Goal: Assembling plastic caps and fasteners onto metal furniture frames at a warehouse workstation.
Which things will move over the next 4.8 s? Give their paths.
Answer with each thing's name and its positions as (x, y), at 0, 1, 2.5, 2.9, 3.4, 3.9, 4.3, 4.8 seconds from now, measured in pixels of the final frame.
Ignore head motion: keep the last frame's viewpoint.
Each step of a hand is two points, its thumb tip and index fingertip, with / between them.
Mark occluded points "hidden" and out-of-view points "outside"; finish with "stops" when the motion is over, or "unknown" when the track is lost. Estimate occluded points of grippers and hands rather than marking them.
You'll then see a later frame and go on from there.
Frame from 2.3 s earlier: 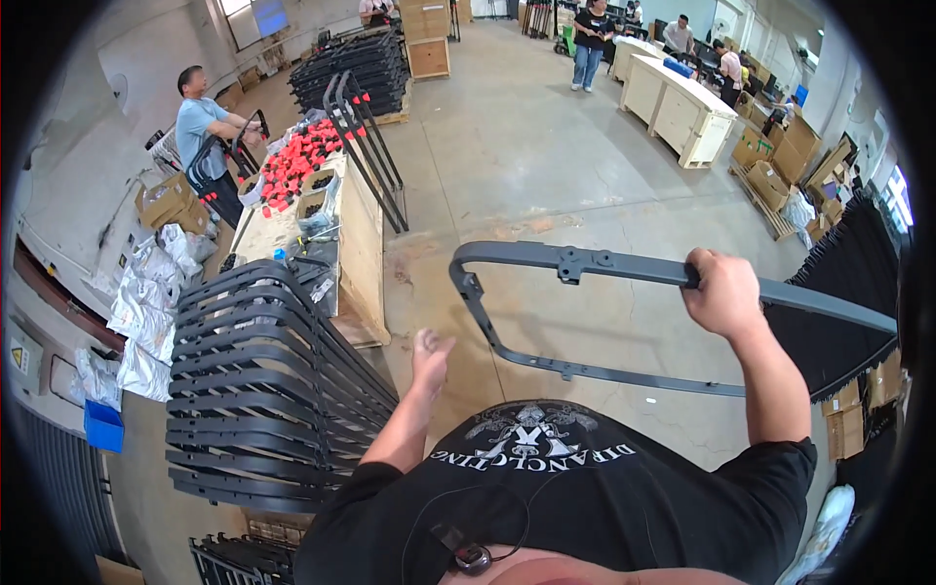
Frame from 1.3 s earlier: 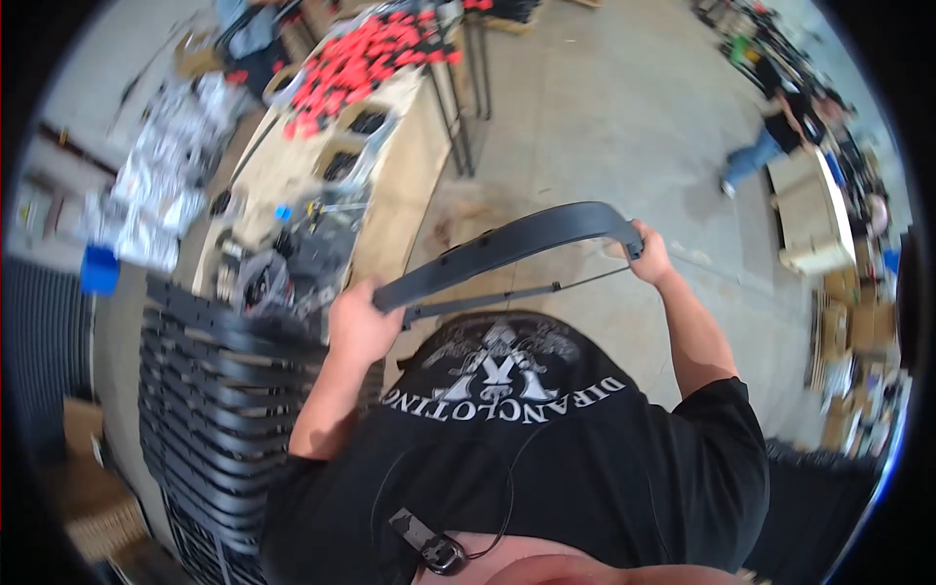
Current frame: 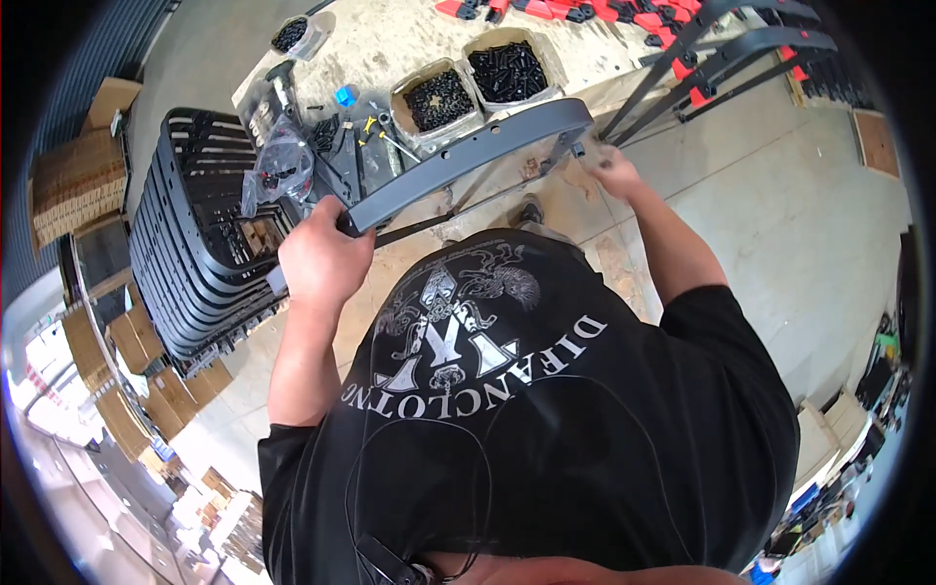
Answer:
dark gray metal frame: (461, 161) (374, 129) (405, 133) (379, 146) (385, 143) (385, 141) (376, 141) (377, 147)
handful of black bolts: hidden hidden hidden (509, 77) (513, 57) (523, 55) (535, 56) (600, 97)
left hand: (366, 225)/(343, 220) (322, 183)/(301, 179) (291, 150)/(290, 172) (295, 146)/(292, 173) (296, 146)/(294, 171) (294, 151)/(290, 173) (284, 155)/(277, 171) (455, 131)/(444, 121)
right hand: (590, 171)/(602, 148) (492, 45)/(504, 33) (519, 93)/(507, 90) (516, 89)/(512, 87) (513, 57)/(503, 56) (532, 55)/(521, 47) (515, 40)/(534, 43) (597, 78)/(594, 81)

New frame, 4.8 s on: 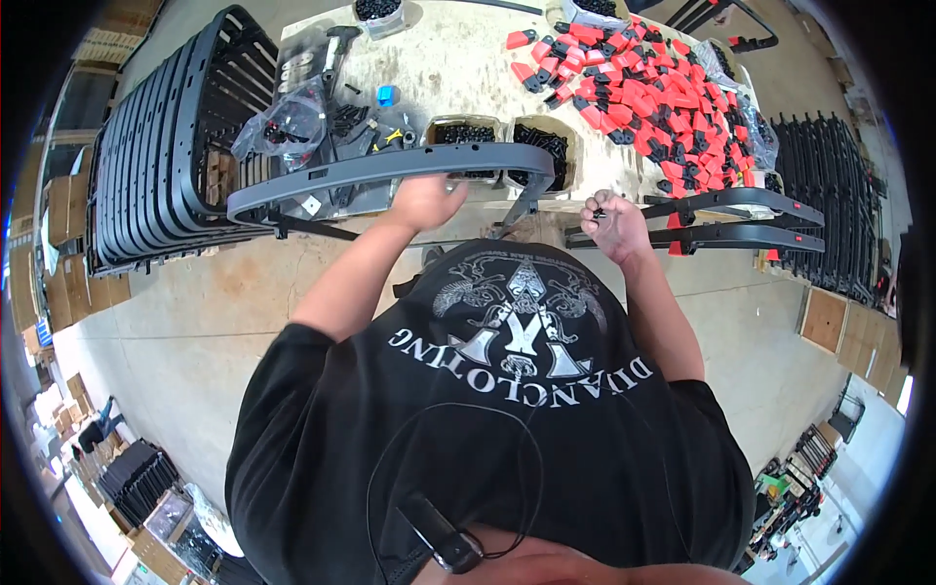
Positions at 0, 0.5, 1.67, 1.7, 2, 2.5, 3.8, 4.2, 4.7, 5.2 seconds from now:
handful of black bolts: (600, 216) (621, 271) (534, 228) (538, 226) (554, 249) (604, 231) (609, 170) (607, 169) stops
handful of small black nuts: hidden (468, 138) (512, 214) (521, 221) hidden hidden hidden hidden hidden hidden
bunch of red and black plastic caps: hidden hidden hidden hidden hidden (549, 73) (549, 73) (567, 54) (503, 99) (541, 96)
left hand: (466, 187)/(459, 173) (485, 164)/(479, 158) (521, 206)/(525, 212) (529, 218)/(536, 220) (555, 259)/(571, 239) (606, 181)/(615, 154) (496, 69)/(501, 46) (590, 72)/(587, 37) (487, 107)/(491, 94) (606, 103)/(636, 82)
right hand: (605, 201)/(601, 201) (624, 254)/(619, 262) (549, 210)/(535, 219) (548, 209)/(534, 218) (557, 217)/(540, 221) (611, 201)/(605, 215) (604, 155)/(607, 169) stops

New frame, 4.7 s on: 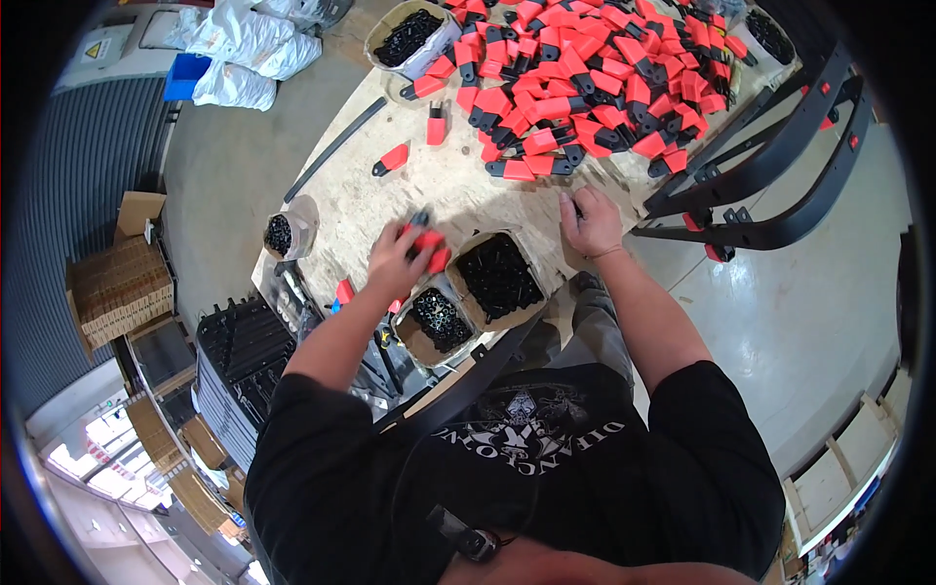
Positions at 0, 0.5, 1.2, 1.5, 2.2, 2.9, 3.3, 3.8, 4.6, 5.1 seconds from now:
bunch of red and black plastic caps: (426, 244) (426, 271) (426, 271) hidden hidden hidden hidden hidden hidden hidden
bunch of red and black plastic caps: (490, 111) (503, 104) (394, 239) hidden hidden hidden hidden hidden hidden hidden
bunch of red and black plastic caps: hidden hidden (531, 165) (553, 146) (425, 227) hidden hidden hidden hidden hidden
bunch of red and black plastic caps: hidden hidden hidden hidden (556, 85) (576, 68) (524, 128) (451, 192) hidden hidden
bunch of red and black plastic caps: hidden hidden hidden hidden hidden hidden hidden (504, 51) (456, 147) (447, 147)
bunch of red and black plastic caps: hidden hidden hidden hidden hidden hidden hidden (593, 143) (593, 143) (603, 121)
left hand: (428, 250)/(421, 231) (520, 133)/(526, 72) (406, 250)/(393, 216) (569, 173)/(582, 126) (416, 237)/(437, 209) (612, 102)/(602, 51) (524, 164)/(530, 119) (503, 112)/(492, 62) (476, 183)/(473, 147) (620, 164)/(628, 116)

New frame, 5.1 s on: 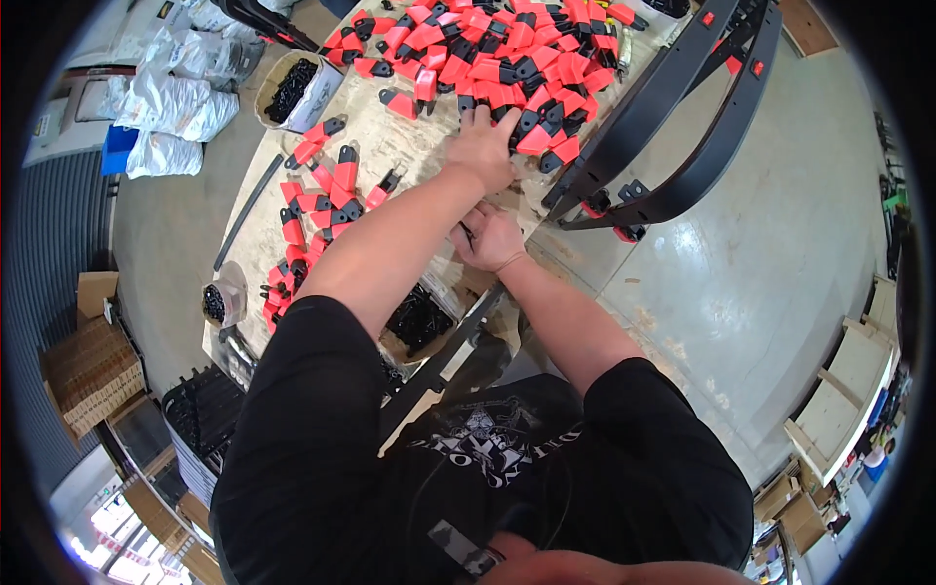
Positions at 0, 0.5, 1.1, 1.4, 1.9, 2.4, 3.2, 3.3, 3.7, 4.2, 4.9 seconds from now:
handful of black bolts: (469, 234) (464, 232) (479, 222) (469, 227) (463, 231) (458, 235) (473, 225) (475, 221) (507, 199) (535, 360) (493, 374)
red and black plastic cap: hidden hidden hidden hidden hidden hidden hidden hidden (266, 367) (321, 556) (422, 444)
bunch of red and black plastic caps: (490, 129) (418, 181) (341, 263) hidden hidden hidden hidden hidden hidden hidden hidden
bunch of red and black plastic caps: hidden hidden hidden (537, 144) (574, 116) (495, 137) (315, 241) (308, 281) (285, 348) hidden hidden
left hand: (513, 169)/(512, 117) (426, 189)/(423, 155) (308, 287)/(300, 269) (449, 187)/(443, 146) (568, 165)/(599, 127) (468, 177)/(496, 155) (327, 255)/(317, 249) (321, 296)/(317, 283) (281, 382)/(259, 346) (338, 557)/(334, 543) (409, 443)/(416, 434)
right hand: (453, 229)/(459, 221) (452, 225)/(467, 228) (462, 217)/(474, 219) (456, 223)/(463, 217) (451, 231)/(458, 221) (450, 230)/(461, 230) (457, 223)/(466, 220) (459, 218)/(468, 215) (480, 194)/(485, 197) (522, 338)/(516, 344) (479, 371)/(475, 371)

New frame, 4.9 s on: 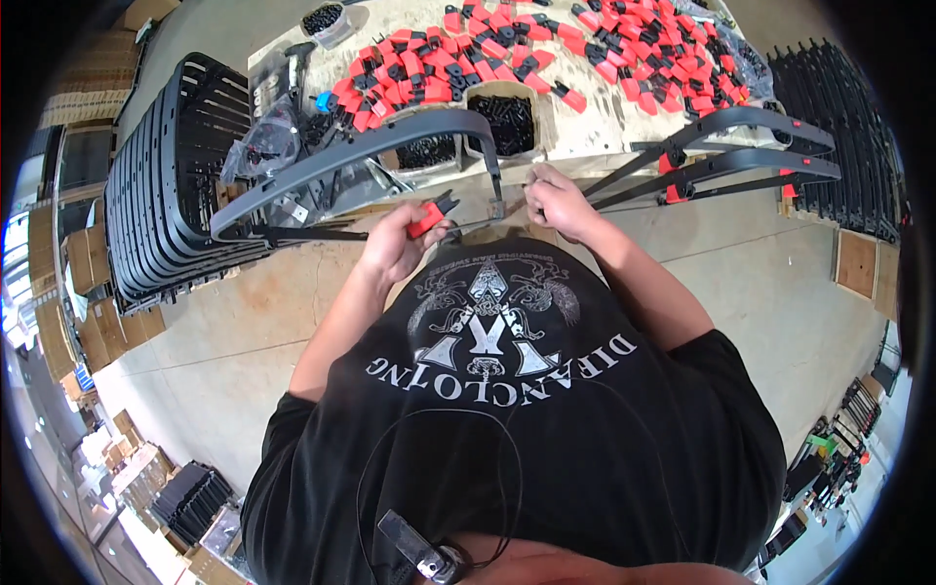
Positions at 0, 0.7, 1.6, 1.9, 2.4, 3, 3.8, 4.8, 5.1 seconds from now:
handful of black bolts: (538, 202) (539, 196) (536, 192) (535, 192) (538, 185) (527, 188) (520, 206) stops
red and black plastic cap: (430, 216) (490, 203) (503, 204) (499, 198) (500, 195) (495, 187) stops
left hand: (418, 208)/(430, 206) (496, 211)/(501, 199) (512, 204)/(518, 191) (507, 196)/(512, 185) (502, 193)/(507, 183) (499, 195)/(504, 186) (504, 209)/(492, 191) (508, 208)/(501, 193) (489, 195)/(483, 190)
right hand: (530, 191)/(527, 189) (526, 176)/(514, 181) (520, 171)/(518, 173) (518, 169)/(517, 172) (519, 164)/(516, 167) (511, 166)/(510, 171) (527, 152)/(502, 189) (512, 193)/(503, 202) (507, 191)/(504, 200)

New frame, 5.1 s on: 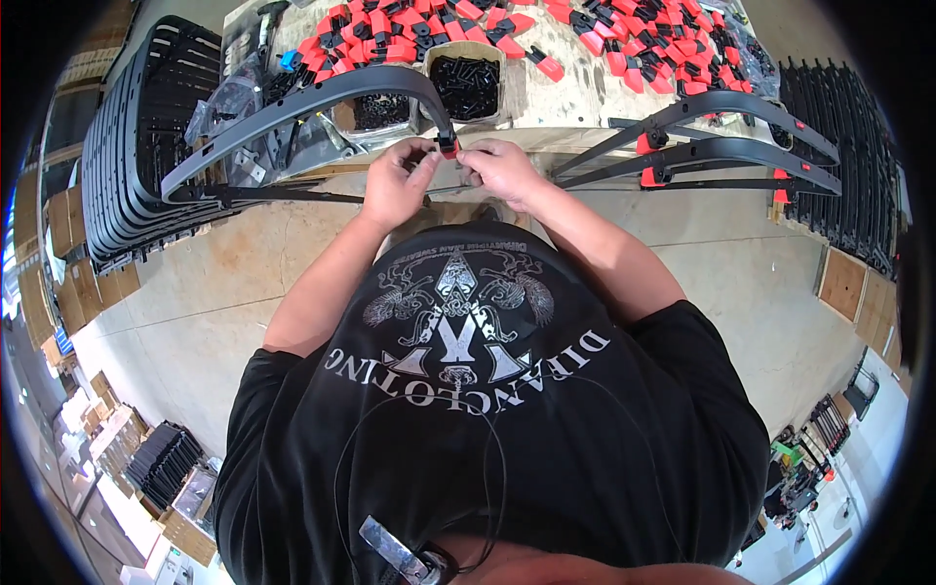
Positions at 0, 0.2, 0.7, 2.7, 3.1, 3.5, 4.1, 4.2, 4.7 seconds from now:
handful of black bolts: (474, 174) hidden hidden hidden hidden hidden (289, 231) (263, 240) hidden
red and black plastic cap: (546, 63) (546, 63) (546, 63) (546, 63) (541, 60) (559, 103) (291, 223) (260, 235) (264, 234)
left hand: (436, 160)/(432, 155) (427, 144)/(428, 156) (431, 131)/(431, 152) (425, 142)/(430, 146) (386, 185)/(391, 192) (368, 218)/(374, 223) (277, 239)/(270, 217) (258, 250)/(253, 232) (228, 234)/(233, 232)
right hand: (458, 157)/(456, 166) (451, 149)/(460, 148) (452, 144)/(465, 141) (449, 146)/(461, 141) (540, 76)/(555, 68) (562, 101)/(552, 113) (316, 186)/(281, 205) (285, 199)/(255, 219) (268, 224)/(276, 234)

